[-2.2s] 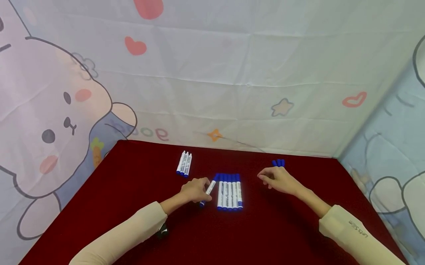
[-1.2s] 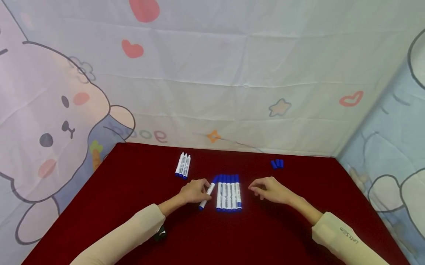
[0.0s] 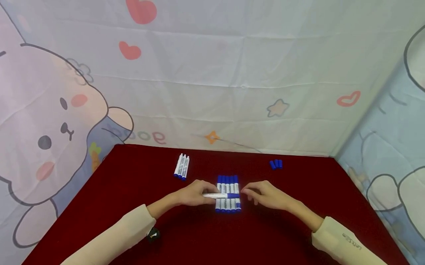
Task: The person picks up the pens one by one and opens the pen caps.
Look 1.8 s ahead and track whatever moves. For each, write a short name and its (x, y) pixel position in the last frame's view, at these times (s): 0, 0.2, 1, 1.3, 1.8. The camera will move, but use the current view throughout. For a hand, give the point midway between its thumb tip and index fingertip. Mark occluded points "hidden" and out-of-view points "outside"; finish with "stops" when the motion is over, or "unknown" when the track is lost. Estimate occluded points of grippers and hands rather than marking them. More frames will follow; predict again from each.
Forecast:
white marker pen: (214, 196) (218, 197) (223, 198) (225, 197) (228, 199)
blue pen cap: (233, 196) (236, 197) (239, 198) stops
left hand: (215, 195) (218, 196) (226, 197) stops
right hand: (240, 190) (237, 194) (232, 199) (235, 197) (239, 199)

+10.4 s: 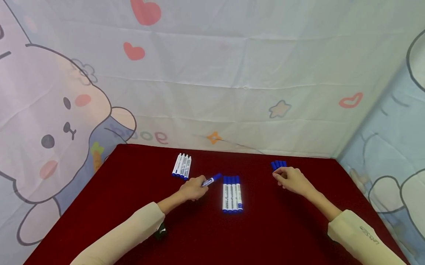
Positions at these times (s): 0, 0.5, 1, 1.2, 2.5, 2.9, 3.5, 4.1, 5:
white marker pen: (205, 185) (208, 186) (216, 194) (220, 196) (227, 197) (212, 188) (209, 190) (194, 173) (173, 156)
blue pen cap: (217, 177) (223, 181) (234, 192) (237, 195) (240, 199) (263, 193) (256, 199) (251, 208) (251, 211)
left hand: (206, 184) (209, 185) (218, 193) (220, 194) (226, 196) (213, 189) (209, 189) (198, 170) (176, 152)
right hand: (268, 172) (258, 180) (248, 185) (243, 187) (238, 199) (260, 194) (250, 197) (246, 205) (246, 208)

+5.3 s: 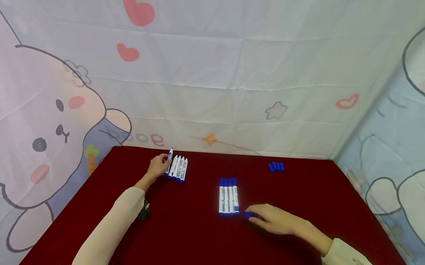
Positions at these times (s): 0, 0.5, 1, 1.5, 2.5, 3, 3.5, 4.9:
blue pen cap: (248, 215) (249, 216) (247, 216) (248, 216) (265, 183) (280, 162) (289, 154) (285, 165)
left hand: (171, 157) (171, 158) (171, 160) (170, 159) (205, 173) (218, 188) (220, 193) (221, 196)
right hand: (243, 212) (243, 213) (242, 213) (242, 213) (259, 182) (273, 163) (281, 152) (280, 162)

